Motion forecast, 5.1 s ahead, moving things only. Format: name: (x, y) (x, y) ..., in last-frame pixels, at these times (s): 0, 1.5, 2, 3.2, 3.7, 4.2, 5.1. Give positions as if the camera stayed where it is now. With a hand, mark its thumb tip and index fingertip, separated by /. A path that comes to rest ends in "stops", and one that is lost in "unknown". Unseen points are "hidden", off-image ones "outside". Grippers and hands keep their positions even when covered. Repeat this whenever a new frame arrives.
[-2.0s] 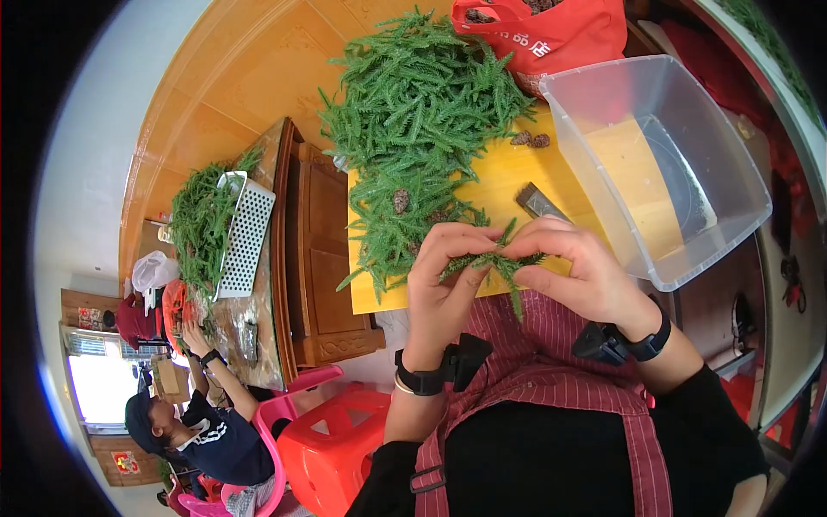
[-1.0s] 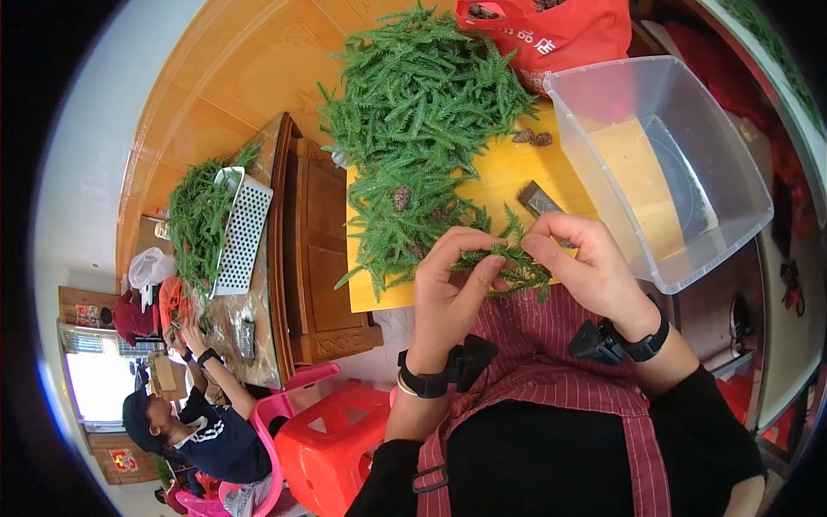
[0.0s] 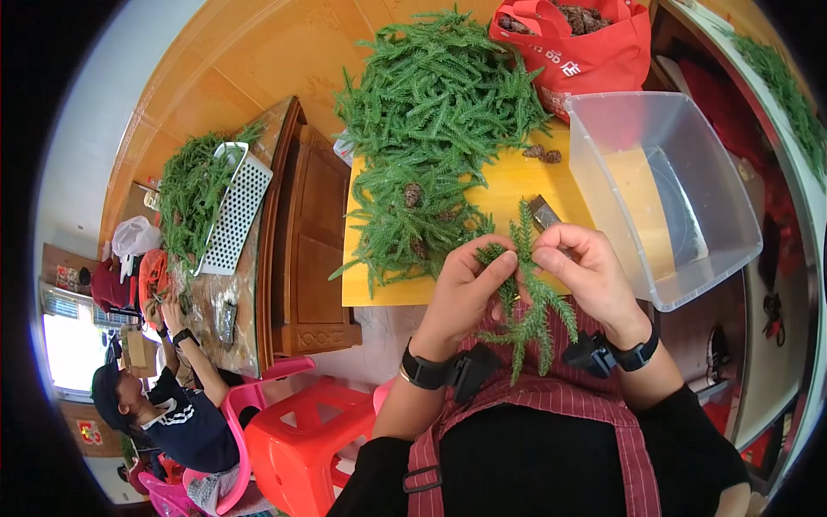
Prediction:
green artificial pine sprig: (530, 295) (527, 257) (503, 252) stops
dark wrapped bundle of wires: (544, 215) (544, 215) (550, 224) (559, 237) (554, 243) (546, 246) (545, 246)
left hand: (512, 255)/(518, 249) (492, 247)/(494, 224) (442, 246)/(440, 222) (516, 217)/(517, 198) (521, 214)/(522, 213) (501, 209)/(502, 214) (503, 212)/(510, 213)
right hand: (535, 254)/(537, 262) (545, 257)/(538, 232) (557, 229)/(555, 215) (573, 262)/(564, 210) (571, 277)/(558, 217) (570, 279)/(553, 222) (569, 280)/(552, 224)

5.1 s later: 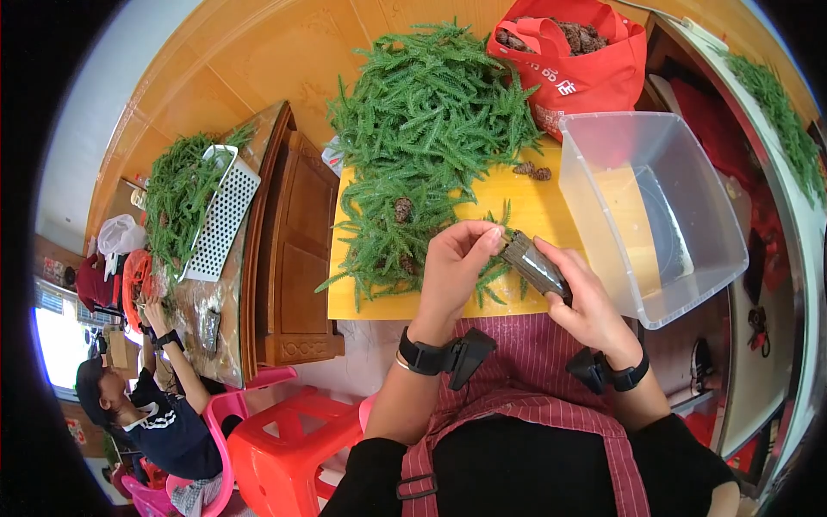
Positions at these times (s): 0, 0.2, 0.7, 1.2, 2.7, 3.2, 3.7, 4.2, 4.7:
green artificial pine sprig: (494, 271) (494, 271) (494, 271) (494, 271) (494, 271) (492, 240) (503, 225) (530, 251) (522, 248)
dark wrapped bundle of wires: (535, 265) (536, 265) (536, 266) (537, 266) (551, 225) stops
thin wire piece: hidden hidden (502, 236) (504, 236) (528, 264) (547, 268) (582, 234) (540, 263) (544, 246)
left hand: (494, 231)/(500, 231) (490, 230)/(496, 229) (491, 233)/(496, 227) (491, 233)/(496, 229) (510, 232)/(513, 232) (527, 267)/(513, 250) (501, 260)/(487, 235) (516, 295)/(518, 274) (517, 178)/(525, 169)

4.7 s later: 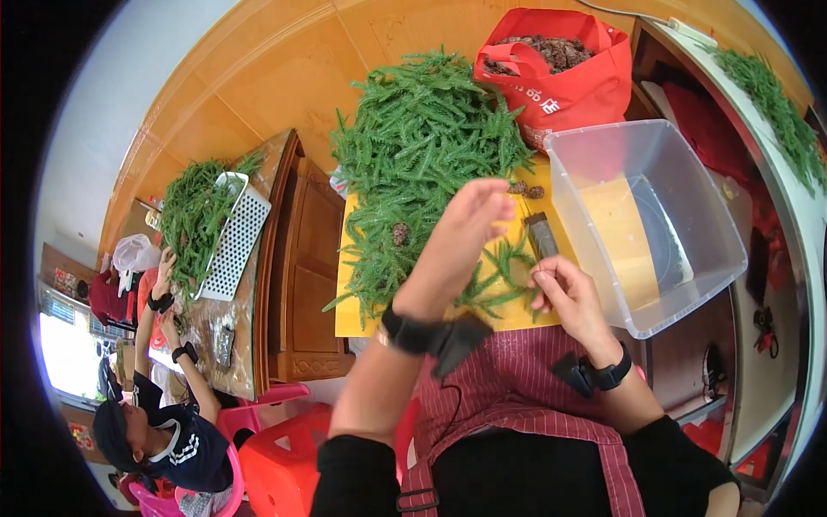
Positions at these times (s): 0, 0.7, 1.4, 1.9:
thin wire piece: (534, 262) (534, 294) (514, 287) (515, 287)
small brown pine cone: (518, 187) (507, 220) (487, 273) (495, 281)
left hand: (499, 199)/(509, 189) (512, 184)/(509, 182) (501, 286)/(476, 247) (502, 300)/(488, 262)
right hand: (540, 277)/(535, 277) (539, 308)/(533, 301) (523, 294)/(521, 283) (523, 285)/(525, 280)

